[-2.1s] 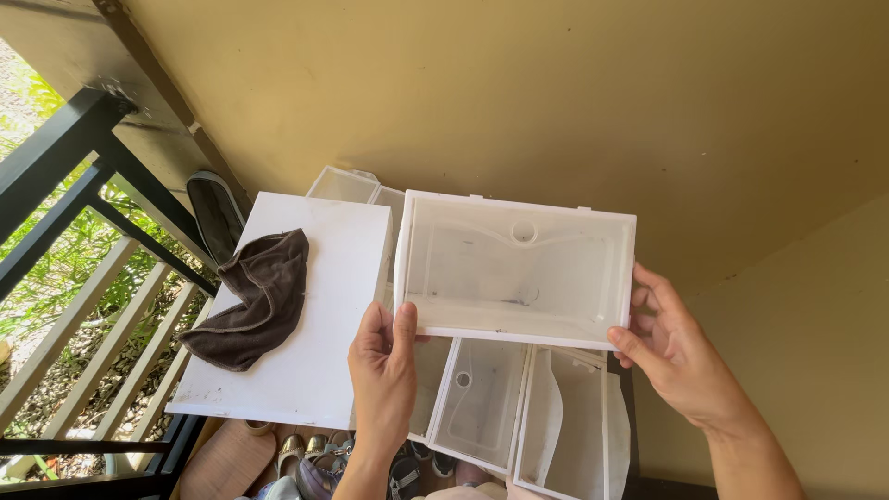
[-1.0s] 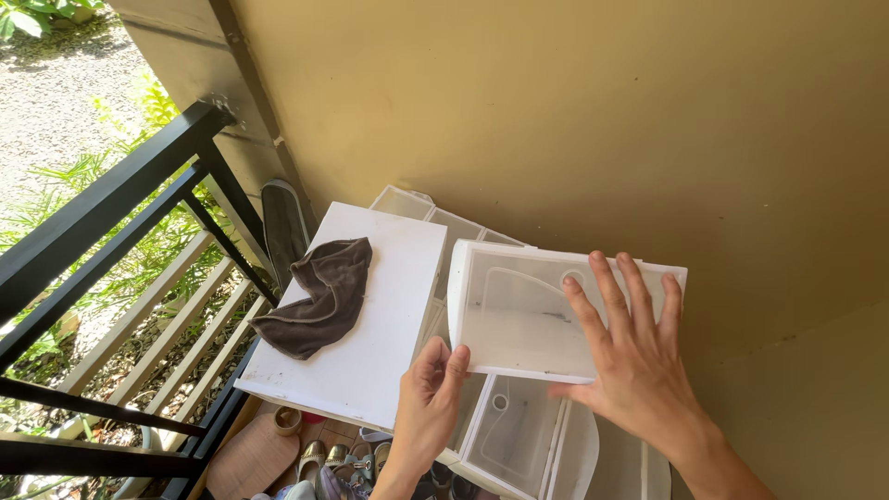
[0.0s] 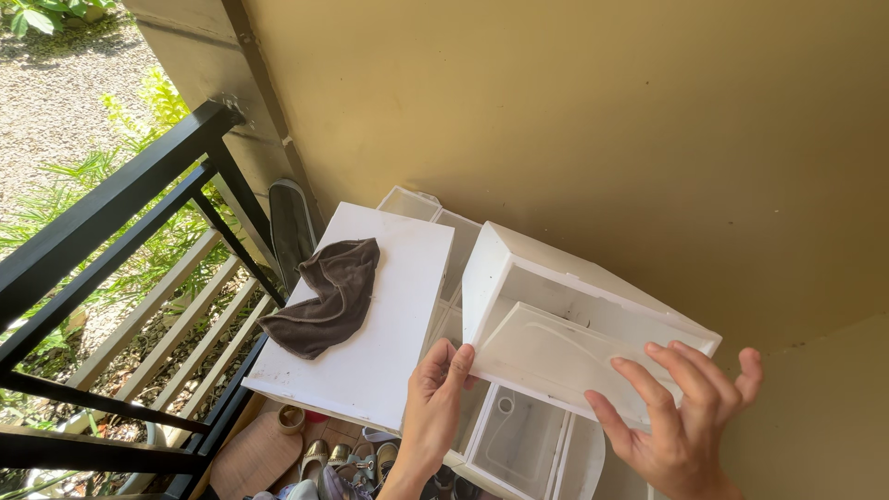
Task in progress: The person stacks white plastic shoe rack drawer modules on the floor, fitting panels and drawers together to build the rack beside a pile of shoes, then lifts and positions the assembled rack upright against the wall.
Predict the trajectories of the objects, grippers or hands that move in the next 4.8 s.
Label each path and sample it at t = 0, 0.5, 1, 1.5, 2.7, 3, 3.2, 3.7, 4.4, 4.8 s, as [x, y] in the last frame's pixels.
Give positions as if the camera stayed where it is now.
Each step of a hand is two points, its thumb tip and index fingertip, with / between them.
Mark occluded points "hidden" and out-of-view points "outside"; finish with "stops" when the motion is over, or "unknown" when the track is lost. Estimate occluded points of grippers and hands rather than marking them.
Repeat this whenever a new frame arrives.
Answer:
white plastic shoe box: [583, 322] [577, 324] [574, 319] [582, 314] [574, 316] [581, 319] [578, 323] [544, 352] stops
left hand: [466, 345]/[462, 380] [474, 352]/[473, 383] [474, 347]/[472, 384] [476, 344]/[478, 380] [471, 355]/[477, 386] [469, 364]/[472, 395] [468, 375]/[470, 400] [439, 421]/[426, 406] [420, 488]/[425, 487] [276, 380]/[242, 388]
right hand: [586, 385]/[619, 361] [593, 352]/[626, 297] [609, 314]/[624, 284] [617, 347]/[657, 317] [626, 317]/[641, 300] [654, 337]/[686, 308] [724, 341]/[737, 315] [684, 399]/[671, 404] [628, 420]/[622, 414] [611, 417]/[592, 411]

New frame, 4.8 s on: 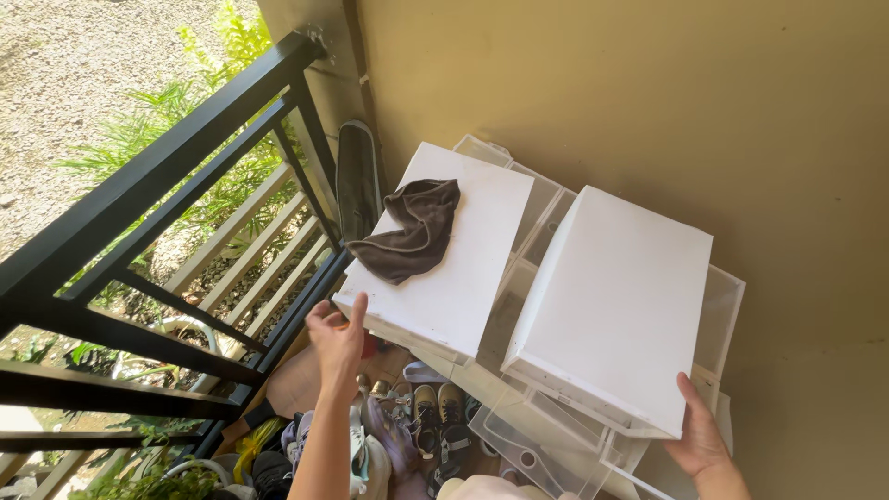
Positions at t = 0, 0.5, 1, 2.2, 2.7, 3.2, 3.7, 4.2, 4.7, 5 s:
white plastic shoe box: [614, 311] [619, 310] [628, 312] [643, 314] [646, 298] [653, 298] [645, 303] [624, 305] [632, 301] [633, 305]
white plastic shoe box: [438, 253] [437, 257] [452, 260] [463, 282] [459, 266] [465, 265] [463, 271] [453, 264] [458, 274] [456, 276]
dark brown cloth: [414, 232] [416, 223] [428, 215] [441, 235] [436, 224] [441, 226] [439, 232] [430, 227] stops
left hand: [368, 298]/[332, 303] [401, 293]/[338, 312] [426, 276]/[354, 320] [440, 301]/[361, 340] [447, 290]/[367, 339] [454, 293]/[374, 339] [452, 303]/[373, 349] [486, 312]/[408, 350] [492, 308]/[414, 353] [490, 306]/[410, 351]
right hand: [683, 375]/[657, 370] [707, 359]/[669, 352] [728, 355]/[684, 346] [748, 357]/[709, 348] [755, 341]/[716, 334] [754, 334]/[730, 337] [745, 350]/[732, 345] [723, 347]/[689, 335] [736, 347]/[698, 335] [738, 350]/[694, 342]

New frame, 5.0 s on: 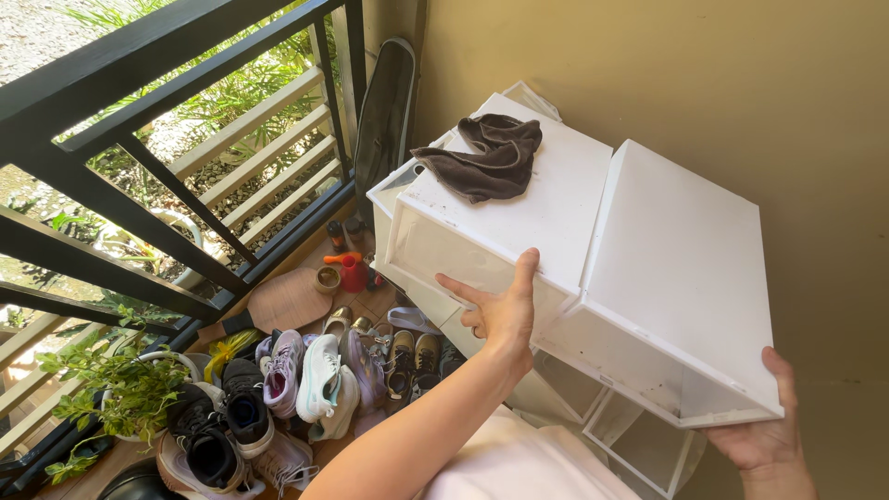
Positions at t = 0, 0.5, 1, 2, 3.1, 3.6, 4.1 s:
white plastic shoe box: [667, 289] [664, 297] [676, 293] [688, 286] [687, 291] [688, 290] [683, 297]
dark brown cloth: [486, 157] [492, 158] [491, 160] [486, 166] [486, 172] [483, 174] [490, 177]
left hand: [536, 254]/[434, 284] [543, 250]/[437, 282] [546, 254]/[438, 287] [546, 258]/[444, 292] [548, 260]/[445, 295] [549, 266]/[449, 296] [556, 271]/[450, 298]
right hand: [768, 352]/[716, 337] [768, 343]/[728, 342] [786, 350]/[737, 336] [790, 351]/[755, 332] [790, 359]/[751, 342] [787, 355]/[754, 341] [776, 358]/[741, 346]

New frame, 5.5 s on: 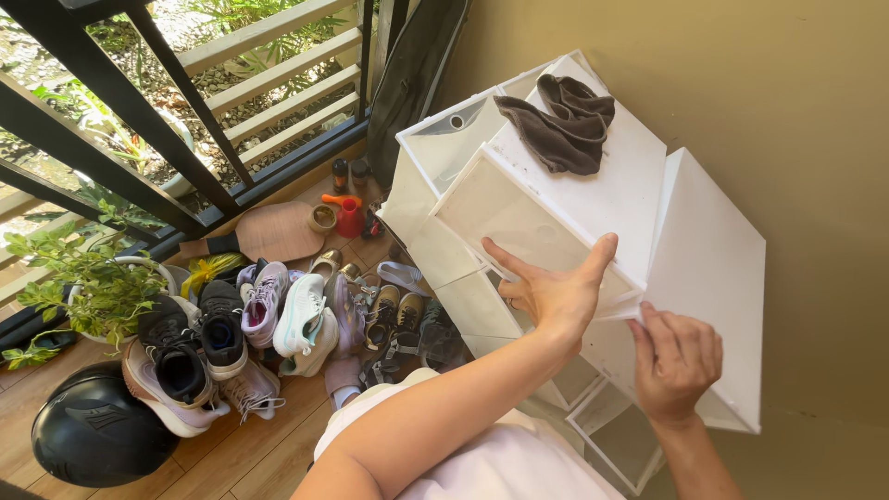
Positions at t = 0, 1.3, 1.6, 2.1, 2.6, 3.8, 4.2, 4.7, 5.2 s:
white plastic shoe box: [699, 289] [709, 292] [711, 292] [716, 302] [724, 300] [676, 288] [661, 282] [658, 283] [655, 295]
dark brown cloth: [563, 126] [566, 125] [564, 122] [563, 122] [565, 126] [545, 153] [542, 153] [536, 155] [522, 152]
left hand: [613, 242]/[479, 247] [621, 235]/[483, 245] [620, 229]/[482, 242] [615, 228]/[482, 243] [618, 232]/[483, 248] [479, 203]/[416, 173] [514, 159]/[507, 131] [498, 156]/[493, 131] [484, 156]/[481, 133]
right hand: [632, 321]/[646, 307] [645, 302]/[655, 293] [641, 298]/[652, 293] [636, 297]/[655, 285] [651, 289]/[668, 279] [688, 344]/[751, 349] [713, 339]/[705, 327] [720, 339]/[673, 333] [708, 361]/[670, 354]

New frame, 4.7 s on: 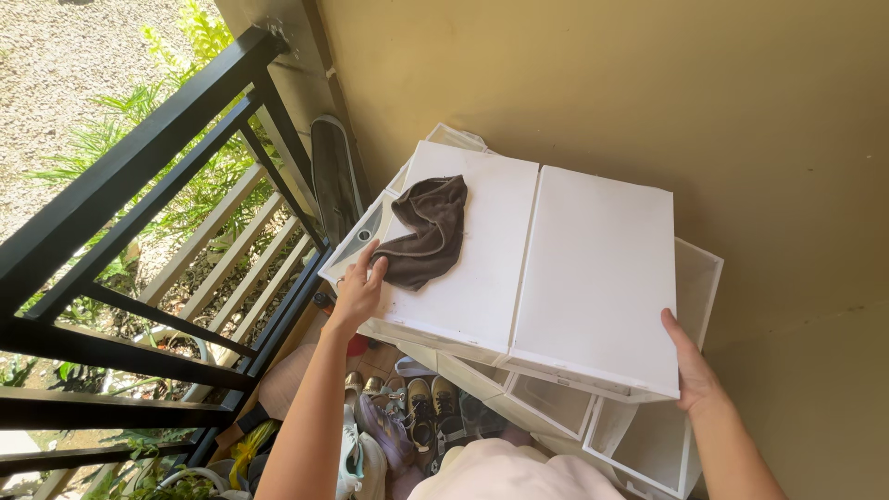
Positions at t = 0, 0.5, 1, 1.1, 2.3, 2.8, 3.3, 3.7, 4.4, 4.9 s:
white plastic shoe box: [597, 281] [603, 291] [603, 287] [603, 287] [594, 248] [634, 220] [696, 246] [699, 260] [679, 265] [687, 269]
white plastic shoe box: [447, 250] [449, 248] [448, 249] [453, 239] [453, 239] [461, 243] [444, 239] [447, 248] [428, 231] [399, 237]
dark brown cloth: [426, 233] [418, 235] [419, 235] [419, 240] [419, 240] [419, 259] hidden hidden hidden hidden
left hand: [386, 258]/[377, 237] [379, 261]/[372, 241] [383, 258]/[359, 227] [390, 238]/[359, 205] [497, 186]/[477, 161] [406, 151]/[413, 168] [339, 235]/[349, 210] [343, 248]/[350, 217] [326, 224]/[332, 193] [294, 238]/[292, 211]
right hand: [668, 309]/[637, 319] [674, 333]/[650, 338] [705, 228]/[736, 225] [680, 202]/[710, 181] [580, 180]/[559, 174] [595, 170]/[575, 134] [616, 253]/[613, 157] [611, 270]/[616, 160] [652, 289]/[656, 179] [691, 295]/[700, 183]

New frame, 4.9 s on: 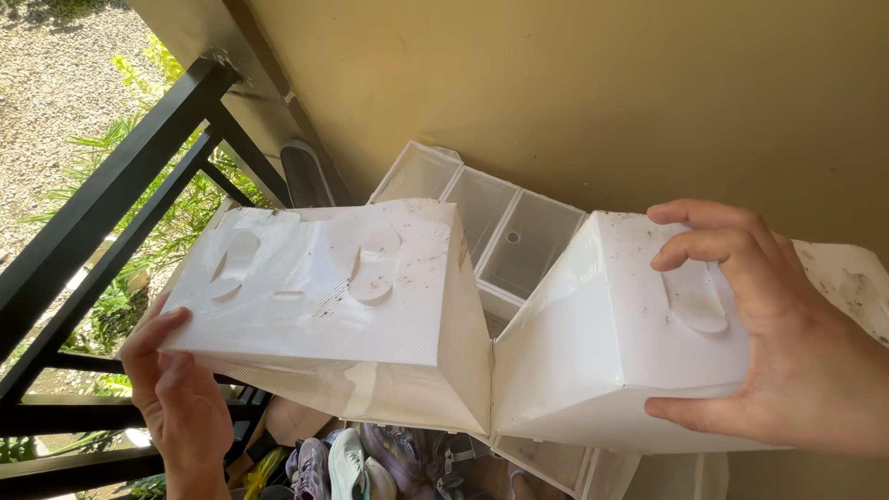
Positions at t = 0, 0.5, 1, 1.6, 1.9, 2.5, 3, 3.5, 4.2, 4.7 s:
white plastic shoe box: [667, 340] [655, 344] [638, 353] [625, 364] [610, 360] [686, 349] [685, 341] [658, 315] [621, 259] [572, 298]
white plastic shoe box: [340, 306] [335, 314] [349, 320] [346, 327] [353, 326] [363, 319] [370, 309] [385, 297] [404, 253] [409, 297]
left hand: [184, 354]/[180, 320] [179, 363]/[173, 329] [176, 378]/[176, 348] [183, 387]/[174, 356] [179, 381]/[174, 348] [216, 350]/[222, 316] [227, 333]/[236, 295] [255, 292]/[203, 233] [315, 273]/[307, 261] [337, 288]/[305, 266]
right hand: [662, 403]/[662, 269] [677, 412]/[657, 254] [691, 416]/[627, 268] [659, 442]/[597, 275] [624, 385]/[561, 323] [553, 373]/[535, 328] [541, 349]/[524, 312] [801, 271]/outside [750, 320]/[677, 310] [662, 327]/[624, 332]

